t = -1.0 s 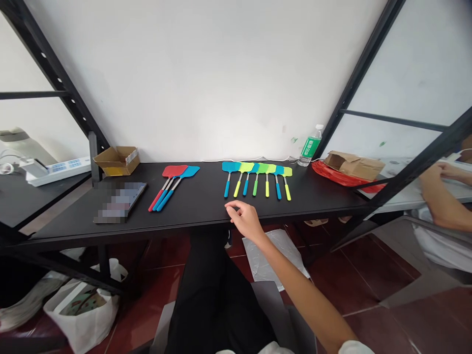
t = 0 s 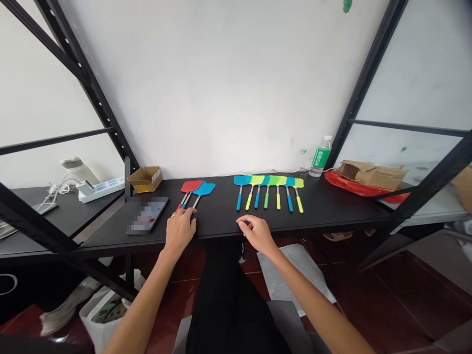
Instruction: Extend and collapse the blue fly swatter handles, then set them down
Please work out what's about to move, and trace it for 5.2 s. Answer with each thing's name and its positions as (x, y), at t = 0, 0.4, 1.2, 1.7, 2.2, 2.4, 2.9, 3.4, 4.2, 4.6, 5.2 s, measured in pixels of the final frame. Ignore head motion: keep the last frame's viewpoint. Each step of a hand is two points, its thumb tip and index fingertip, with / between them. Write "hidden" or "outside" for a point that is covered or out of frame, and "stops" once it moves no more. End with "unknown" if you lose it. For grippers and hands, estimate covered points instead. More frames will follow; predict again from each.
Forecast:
blue telescopic fly swatter: (198, 199) (205, 208) (244, 222) (245, 225) (245, 230) (248, 227) (246, 228) (252, 227) (258, 222) (255, 221) (253, 223)
left hand: (192, 218)/(194, 212) (193, 228)/(201, 216) (233, 242)/(234, 240) (236, 244)/(235, 247) (236, 238)/(242, 259) (240, 240)/(244, 260) (236, 245)/(235, 251) (238, 247)/(232, 272) (227, 248)/(219, 265) (222, 246)/(218, 255) (213, 236)/(211, 236)
right hand: (241, 222)/(236, 225) (240, 222)/(236, 225) (243, 211)/(232, 223) (246, 210)/(240, 223) (250, 209)/(247, 224) (253, 207)/(249, 222) (255, 205)/(253, 218) (266, 198)/(265, 211) (292, 187)/(290, 195) (292, 187)/(285, 195) (257, 200)/(258, 227)

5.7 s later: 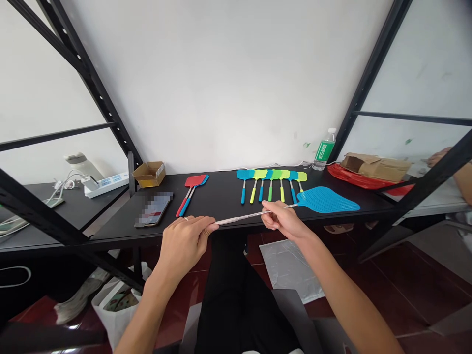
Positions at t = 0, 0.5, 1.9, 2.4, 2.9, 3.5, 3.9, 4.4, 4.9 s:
blue telescopic fly swatter: (261, 213) (259, 212) (245, 214) (238, 224) (235, 229) (235, 223) (236, 220) (238, 218) (247, 209)
left hand: (213, 224)/(213, 228) (209, 223)/(209, 233) (193, 210)/(184, 238) (217, 221)/(210, 251) (223, 226)/(212, 257) (212, 219)/(198, 247) (204, 216)/(190, 244) (201, 215)/(185, 243) (192, 210)/(186, 238)
right hand: (260, 201)/(273, 226) (265, 199)/(276, 225) (270, 198)/(283, 225) (271, 196)/(285, 226) (262, 205)/(279, 236) (259, 206)/(274, 232) (263, 203)/(277, 229) (268, 201)/(281, 227) (278, 193)/(292, 216)

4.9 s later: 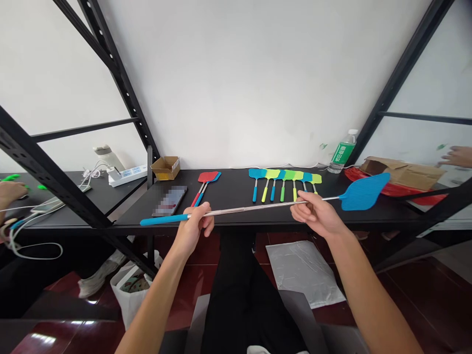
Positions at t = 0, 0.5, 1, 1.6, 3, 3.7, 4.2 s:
blue telescopic fly swatter: (264, 206) (256, 206) (245, 205) (243, 203) (243, 199) (239, 189) (237, 187)
left hand: (211, 203)/(204, 229) (194, 199)/(187, 226) (174, 198)/(165, 224) (158, 198)/(147, 223) (125, 198)/(124, 220) (129, 196)/(138, 190) (128, 193)/(137, 189)
right hand: (295, 192)/(309, 215) (294, 191)/(308, 215) (301, 191)/(316, 214) (307, 189)/(321, 212) (315, 184)/(325, 204) (312, 182)/(309, 189) (313, 181)/(311, 183)

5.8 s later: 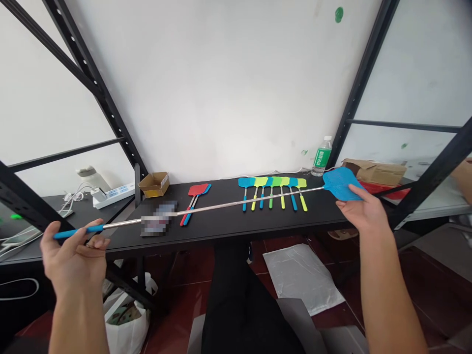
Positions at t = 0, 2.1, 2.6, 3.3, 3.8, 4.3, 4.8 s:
blue telescopic fly swatter: (218, 206) (227, 238) (227, 233) (233, 229) (220, 233) (248, 240) (249, 241)
right hand: (345, 188)/(350, 183) (353, 201)/(354, 202) (345, 198)/(345, 199) (341, 198)/(338, 197) (331, 204)/(329, 203) (362, 198)/(359, 199) (371, 203)/(355, 201)

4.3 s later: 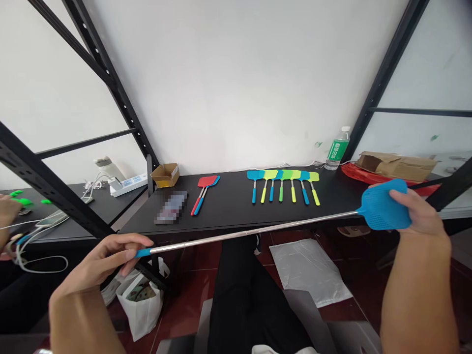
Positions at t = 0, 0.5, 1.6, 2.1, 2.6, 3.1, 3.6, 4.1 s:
blue telescopic fly swatter: (260, 230) (260, 231) (260, 227) (260, 221) (265, 220) (264, 220) (260, 220) (260, 221)
left hand: (136, 252)/(149, 246) (139, 257)/(144, 249) (143, 250)/(144, 245) (174, 237)/(177, 235) (176, 236)/(178, 233) (188, 235)/(188, 232) (204, 232)/(204, 230) (214, 232)/(213, 230)
right hand: (384, 192)/(380, 192) (395, 197)/(376, 194) (380, 200)/(383, 202) (348, 199)/(343, 199) (355, 198)/(356, 202) (341, 198)/(338, 200) (318, 200)/(316, 205) (308, 202)/(306, 208)

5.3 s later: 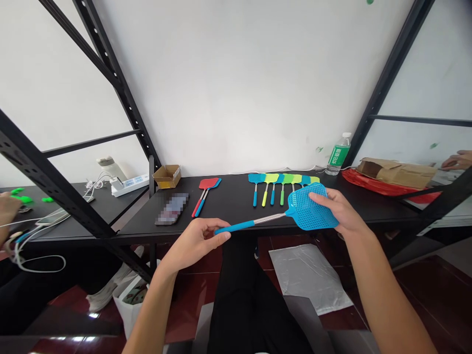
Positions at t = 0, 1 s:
blue telescopic fly swatter: (274, 217) (232, 189)
left hand: (231, 233)/(232, 235) (214, 208)/(216, 218)
right hand: (308, 194)/(303, 197) (284, 198)/(278, 187)

